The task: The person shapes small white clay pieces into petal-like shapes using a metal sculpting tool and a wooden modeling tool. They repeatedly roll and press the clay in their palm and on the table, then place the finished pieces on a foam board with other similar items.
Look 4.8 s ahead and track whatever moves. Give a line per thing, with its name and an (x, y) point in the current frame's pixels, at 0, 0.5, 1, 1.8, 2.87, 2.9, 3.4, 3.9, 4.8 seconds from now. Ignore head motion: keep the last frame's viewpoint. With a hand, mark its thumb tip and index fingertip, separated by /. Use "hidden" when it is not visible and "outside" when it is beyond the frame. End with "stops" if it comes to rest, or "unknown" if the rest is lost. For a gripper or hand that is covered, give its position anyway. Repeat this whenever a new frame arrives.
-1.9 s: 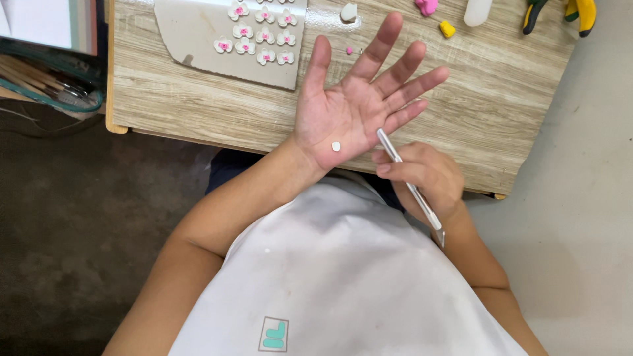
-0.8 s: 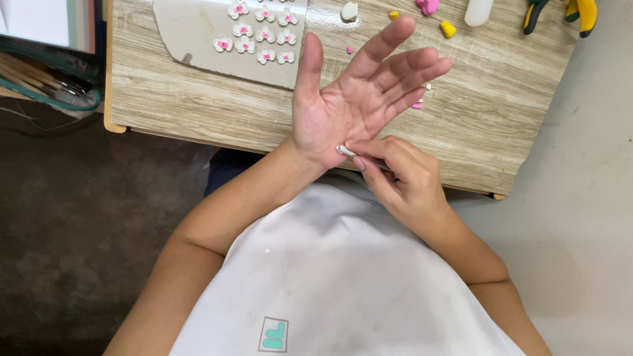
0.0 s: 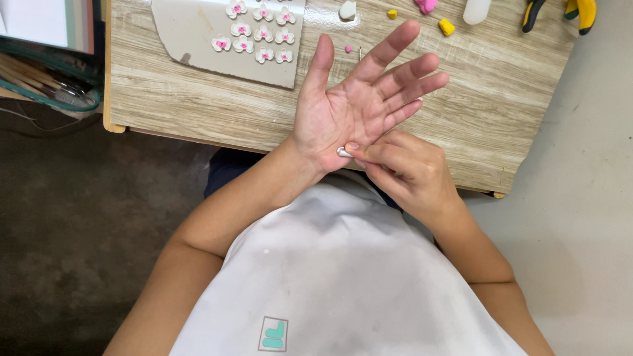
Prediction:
silver craft knife: (354, 155) (356, 153) (368, 154) (355, 154) (353, 152) (353, 152) (372, 150) (364, 160) (395, 128)
left hand: (322, 37)/(410, 31) (323, 31)/(412, 22) (326, 26)/(409, 14) (319, 38)/(402, 28) (320, 37)/(406, 30) (320, 37)/(406, 30) (319, 32)/(397, 18) (347, 48)/(427, 60) (252, 43)/(329, 37)
right hand: (361, 159)/(351, 152) (361, 155)/(352, 150) (363, 157)/(360, 147) (360, 156)/(351, 150) (357, 152)/(349, 146) (357, 151)/(350, 146) (366, 154)/(360, 144) (351, 156)/(343, 150) (387, 126)/(386, 124)

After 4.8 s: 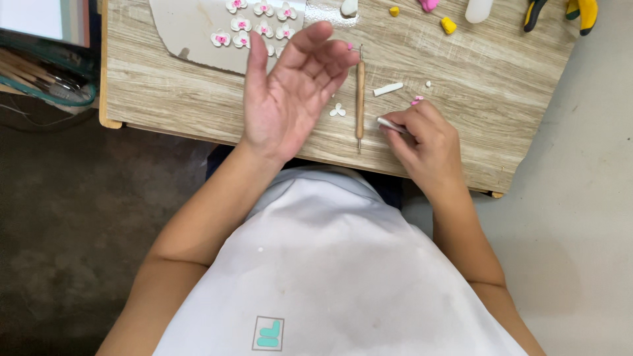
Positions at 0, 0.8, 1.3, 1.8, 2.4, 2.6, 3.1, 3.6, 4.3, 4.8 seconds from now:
silver craft knife: (396, 127) (476, 154) (412, 143) (399, 145) (397, 144) (395, 145) (393, 145) (415, 145) (380, 175) (456, 108)
small white clay piece: hidden hidden hidden hidden hidden hidden (376, 93) (386, 95) (348, 129) (339, 135)
left hand: (253, 39)/(332, 34) (245, 44)/(313, 36) (263, 53)/(326, 52) (259, 52)/(322, 50) (256, 51)/(316, 46) (257, 51)/(317, 46) (257, 51)/(319, 47) (267, 45)/(327, 41) (339, 16)/(403, 5) (333, 23)/(396, 14)
right hand: (388, 125)/(387, 123) (510, 162)/(463, 114) (407, 134)/(405, 131) (391, 137)/(400, 142) (392, 136)/(398, 142) (390, 136)/(394, 143) (388, 137)/(393, 142) (404, 138)/(415, 141) (373, 184)/(375, 177) (442, 147)/(486, 91)

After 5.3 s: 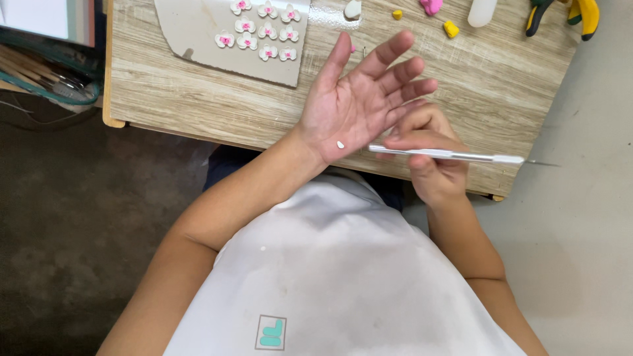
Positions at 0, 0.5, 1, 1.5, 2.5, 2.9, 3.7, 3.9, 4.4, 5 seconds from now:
silver craft knife: (455, 155) (417, 154) (409, 160) (407, 165) (469, 134) (361, 157) (365, 152) stops
left hand: (342, 34)/(409, 36) (359, 42)/(428, 56) (364, 49)/(435, 70) (356, 45)/(432, 60) (311, 27)/(382, 12) (311, 25)/(395, 13) (304, 33)/(397, 20) (303, 33)/(400, 24) (300, 38)/(399, 33) (310, 31)/(394, 22)
right hand: (431, 155)/(401, 139) (376, 157)/(385, 152) (365, 161)/(369, 156) (359, 160)/(373, 156) (465, 147)/(478, 135) (361, 162)/(360, 150) (357, 155)/(365, 151) (357, 155)/(366, 150) (357, 152)/(369, 150) (365, 157)/(369, 152)

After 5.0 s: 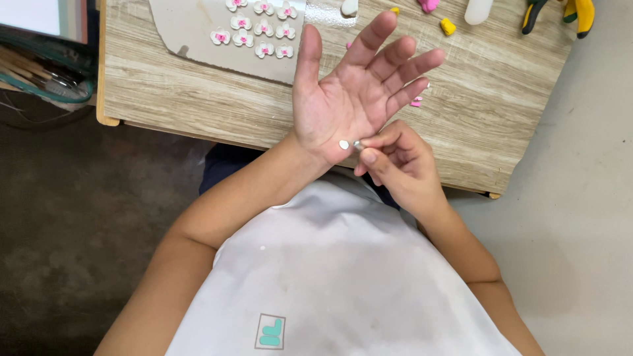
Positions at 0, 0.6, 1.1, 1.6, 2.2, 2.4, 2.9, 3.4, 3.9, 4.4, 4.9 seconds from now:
silver craft knife: (363, 147) (359, 156) (362, 153) (361, 148) (364, 152) (359, 149) (361, 149) (361, 152) (373, 171) (371, 179) (413, 154)
small white clay piece: (343, 144) (342, 147) (346, 150) (346, 145) (342, 148) (342, 143) (344, 145) (342, 149) (345, 155) (348, 157) (394, 124)
left hand: (307, 28)/(391, 20) (300, 34)/(404, 31) (321, 30)/(411, 30) (323, 33)/(407, 31) (315, 33)/(397, 25) (310, 32)/(402, 28) (314, 34)/(397, 25) (319, 36)/(392, 26) (318, 39)/(409, 41) (320, 49)/(423, 60) (383, 120)/(391, 114)
right hand: (362, 155)/(366, 150) (359, 157)/(362, 152) (362, 156)/(364, 155) (363, 151)/(366, 150) (360, 155)/(361, 148) (358, 152)/(360, 149) (360, 152)/(365, 155) (363, 155)/(367, 157) (349, 168)/(356, 154) (356, 163)/(356, 157) (395, 126)/(401, 126)

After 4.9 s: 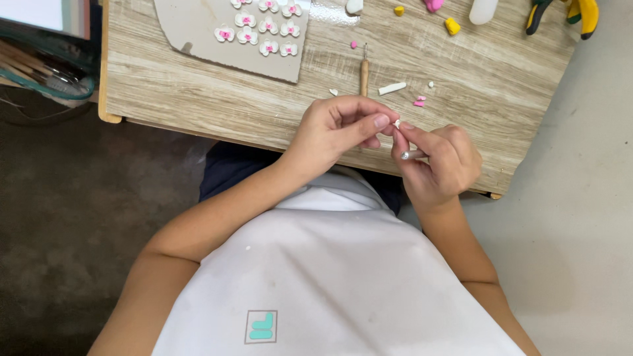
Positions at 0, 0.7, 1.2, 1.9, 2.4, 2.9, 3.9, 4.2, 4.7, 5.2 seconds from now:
silver craft knife: (415, 154) (420, 143) (426, 133) (426, 122) (454, 117) (447, 142) (398, 142) (394, 142) (393, 143) (421, 142)
small white clay piece: (397, 124) (390, 117) (387, 116) (333, 92) hidden hidden hidden hidden hidden hidden
left hand: (385, 120)/(393, 114) (386, 129)/(389, 111) (381, 121)/(385, 110) (331, 103)/(332, 100) (325, 92)/(325, 91) (332, 93)/(326, 93) (330, 86)/(333, 83) (329, 88)/(330, 84) (336, 89)/(337, 87) (358, 76)/(363, 68)
right hand: (398, 125)/(404, 126) (395, 126)/(397, 120) (395, 122)/(401, 115) (400, 118)/(404, 111) (430, 107)/(438, 89) (471, 157)/(441, 125) (389, 132)/(395, 142) (387, 133)/(390, 143) (385, 133)/(390, 141) (412, 133)/(426, 141)

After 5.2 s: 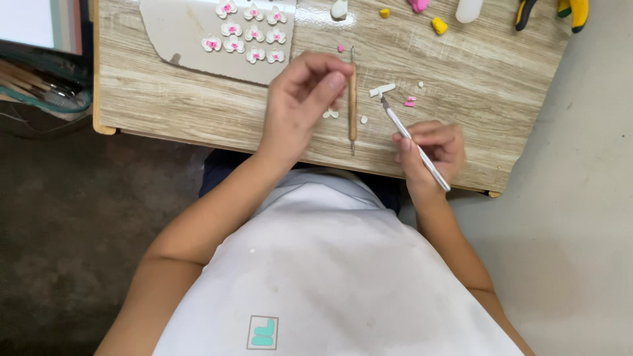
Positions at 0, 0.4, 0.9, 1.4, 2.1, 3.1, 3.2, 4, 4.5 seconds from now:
silver craft knife: (414, 143) (378, 184) (427, 183) (363, 163) (360, 158) (361, 152) (362, 152) (364, 158) (358, 159)
small white clay piece: (381, 95) (339, 138) (339, 138) (343, 149) (340, 149) (341, 145) (341, 145) (342, 145) (340, 150)
left hand: (346, 80)/(351, 71) (329, 25)/(387, 8) (330, 23)/(393, 9) (333, 31)/(409, 26) (334, 41)/(424, 51) (321, 41)/(409, 50) (321, 43)/(408, 51) (312, 36)/(387, 25) (310, 39)/(404, 45)
right hand: (405, 135)/(420, 142) (369, 181)/(381, 184) (396, 175)/(403, 167) (370, 165)/(354, 168) (360, 162)/(355, 167) (360, 157)/(358, 152) (361, 157)/(358, 152) (362, 163)/(359, 162) (352, 163)/(346, 159)

